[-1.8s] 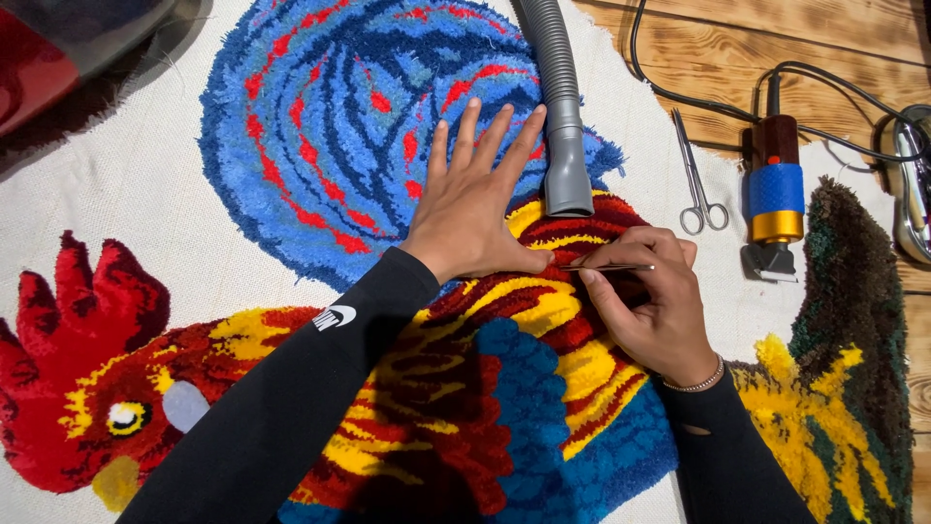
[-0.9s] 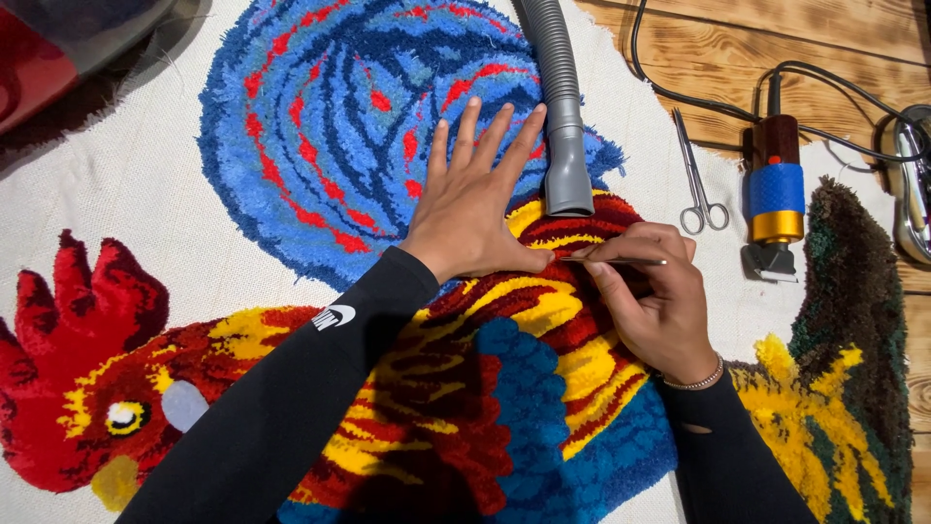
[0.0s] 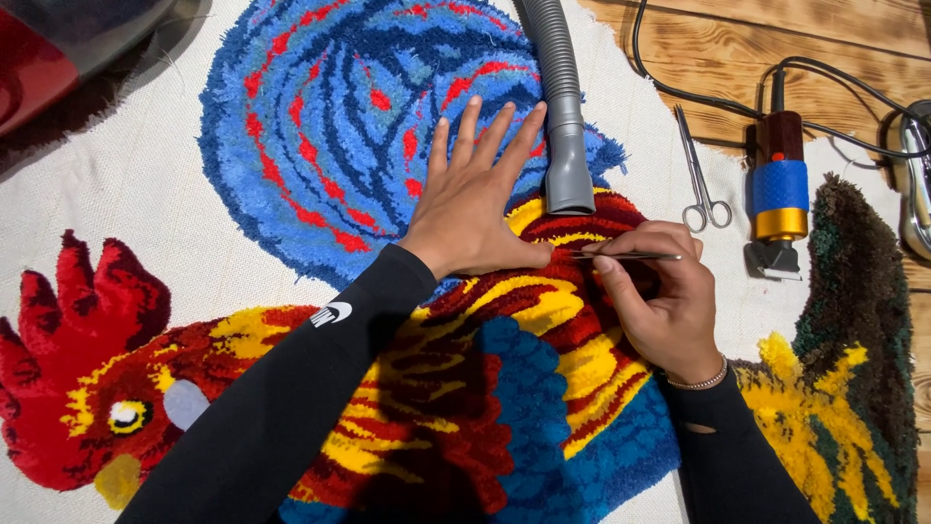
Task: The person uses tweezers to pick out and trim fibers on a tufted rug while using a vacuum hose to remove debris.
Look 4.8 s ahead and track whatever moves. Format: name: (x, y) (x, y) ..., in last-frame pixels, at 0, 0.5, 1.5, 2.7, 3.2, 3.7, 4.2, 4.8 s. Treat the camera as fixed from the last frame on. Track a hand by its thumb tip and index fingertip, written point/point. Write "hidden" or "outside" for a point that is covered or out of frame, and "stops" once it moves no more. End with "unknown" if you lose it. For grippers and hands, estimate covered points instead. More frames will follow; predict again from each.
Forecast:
metal tweezers: (627, 256) (607, 260) (625, 253) (642, 249) (613, 258) (611, 260) (614, 258) (647, 247)
left hand: (547, 262)/(538, 105) (563, 258)/(532, 104) stops
right hand: (600, 263)/(606, 250) (585, 268)/(591, 258) (600, 262)/(606, 247) (615, 253)/(624, 242) (592, 267)/(594, 258) (588, 271)/(594, 258) (592, 270)/(596, 255) (621, 253)/(631, 239)

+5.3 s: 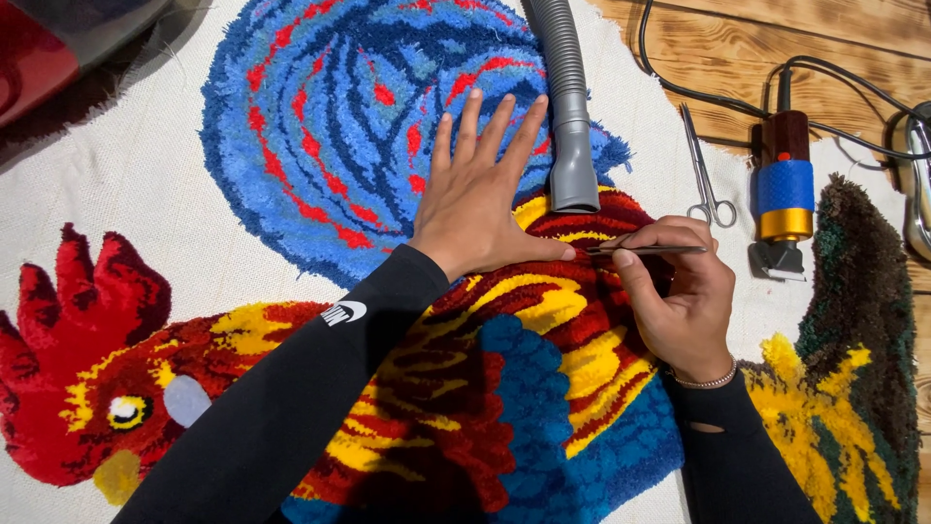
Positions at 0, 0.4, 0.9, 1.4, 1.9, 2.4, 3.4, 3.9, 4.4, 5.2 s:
metal tweezers: (646, 249) (617, 261) (617, 257) (611, 262) (644, 251) (627, 262) (613, 267) (617, 270) (614, 271) (621, 265)
right hand: (621, 255)/(629, 242) (595, 271)/(600, 257) (594, 267)/(601, 252) (592, 272)/(598, 257) (621, 256)/(631, 243) (601, 271)/(610, 259) (590, 277)/(595, 263) (594, 279)/(599, 267) (590, 281)/(595, 266) (597, 274)/(604, 261)

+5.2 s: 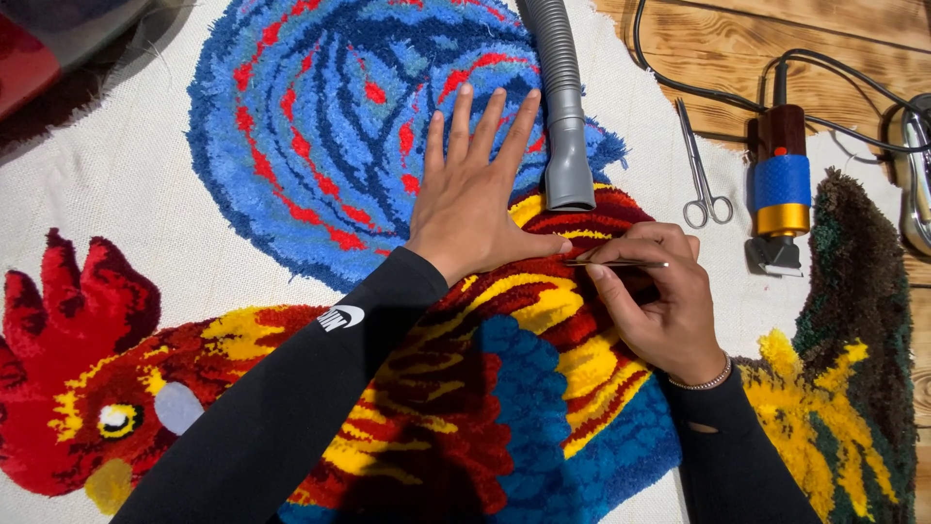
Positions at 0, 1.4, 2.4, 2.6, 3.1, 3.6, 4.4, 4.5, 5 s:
metal tweezers: (617, 263) (617, 262) (642, 257) (621, 261) (616, 259) (615, 264) (614, 264) (612, 264) (634, 254)
right hand: (592, 273)/(599, 260) (592, 271)/(600, 255) (614, 260)/(623, 246) (595, 269)/(602, 256) (593, 268)/(597, 258) (591, 272)/(596, 260) (587, 274)/(594, 261) (587, 273)/(593, 258) (603, 261)/(610, 247)

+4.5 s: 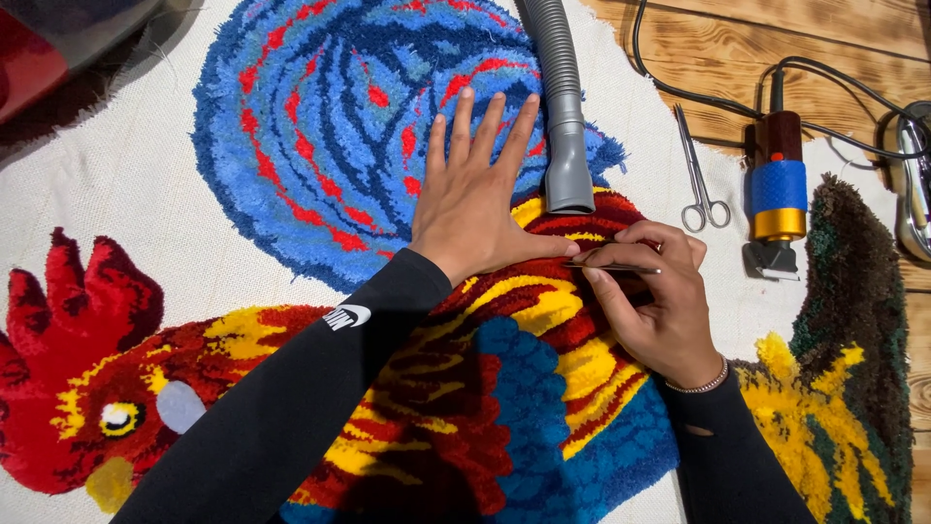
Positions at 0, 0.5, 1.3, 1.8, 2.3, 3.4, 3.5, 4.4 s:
metal tweezers: (612, 268) (635, 258) (625, 261) (619, 265) (626, 262) (623, 258) (636, 253) (744, 220)
left hand: (575, 260)/(529, 93) (574, 257)/(531, 93) (576, 256)/(530, 92) (576, 255)/(531, 91) (566, 257)/(535, 96) (567, 253)/(536, 95) (571, 246)/(538, 94) (573, 277)/(533, 118)
right hand: (588, 277)/(594, 262) (604, 264)/(611, 251) (599, 271)/(605, 257) (596, 273)/(603, 261) (598, 273)/(607, 261) (599, 271)/(608, 256) (612, 262)/(622, 249) (720, 219)/(735, 206)

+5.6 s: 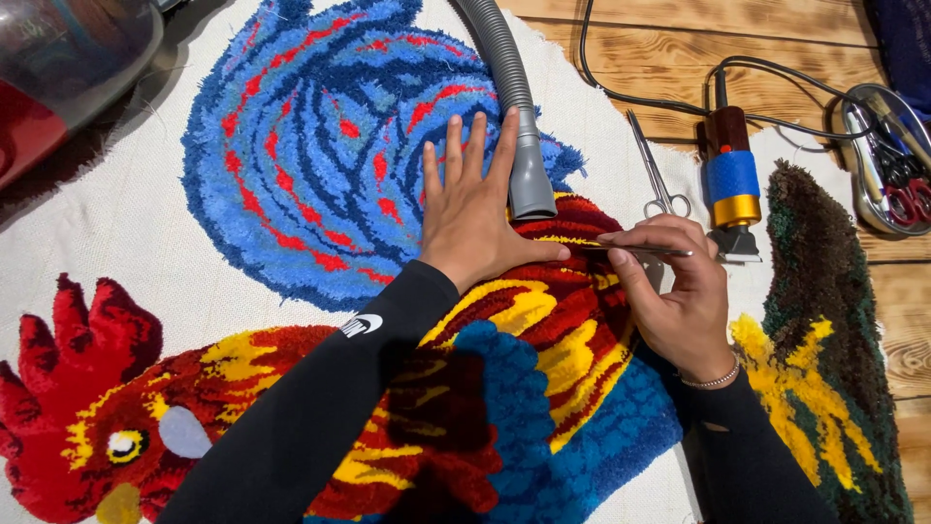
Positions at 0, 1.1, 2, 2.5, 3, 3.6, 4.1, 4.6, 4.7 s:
metal tweezers: (636, 247) (608, 262) (628, 250) (609, 257) (610, 259) (608, 256) (635, 245) (614, 254) (631, 247)
gray vacuum hose: (516, 103) (516, 103) (516, 103) (516, 103) (521, 106) (532, 112) stops
left hand: (567, 262)/(508, 111) (570, 260)/(510, 108) (567, 259)/(511, 108) (566, 259)/(510, 110) (537, 246)/(531, 114) (534, 249)/(566, 163) (551, 286)/(569, 164) stops
right hand: (612, 254)/(613, 241) (587, 270)/(587, 260) (608, 256)/(612, 246) (586, 268)/(589, 258) (588, 268)/(592, 256) (586, 267)/(589, 253) (612, 251)/(616, 239) (592, 264)/(593, 252) (606, 256)/(608, 245)

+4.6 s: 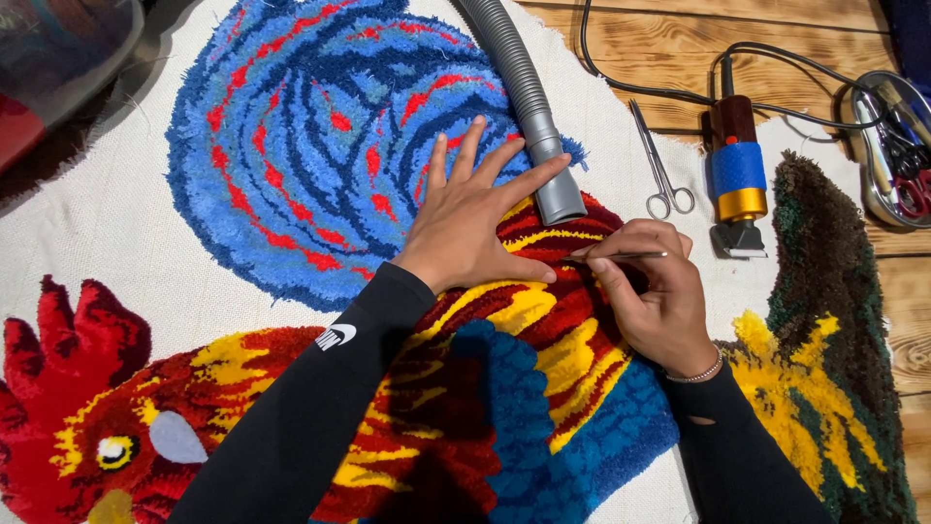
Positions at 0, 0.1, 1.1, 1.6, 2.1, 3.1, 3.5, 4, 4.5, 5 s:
metal tweezers: (615, 256) (634, 249) (626, 256) (612, 259) (606, 263) (630, 258) (604, 265) (614, 265) (632, 256) (642, 255)
left hand: (554, 286)/(570, 161) (553, 286)/(569, 161) (551, 266)/(544, 128) stops
right hand: (593, 266)/(594, 254) (608, 258)/(610, 247) (600, 265)/(604, 252) (590, 267)/(595, 254) (585, 272)/(588, 260) (603, 264)/(608, 253) (585, 273)/(589, 262) (588, 273)/(595, 262) (604, 261)/(612, 249) (615, 258)/(623, 247)

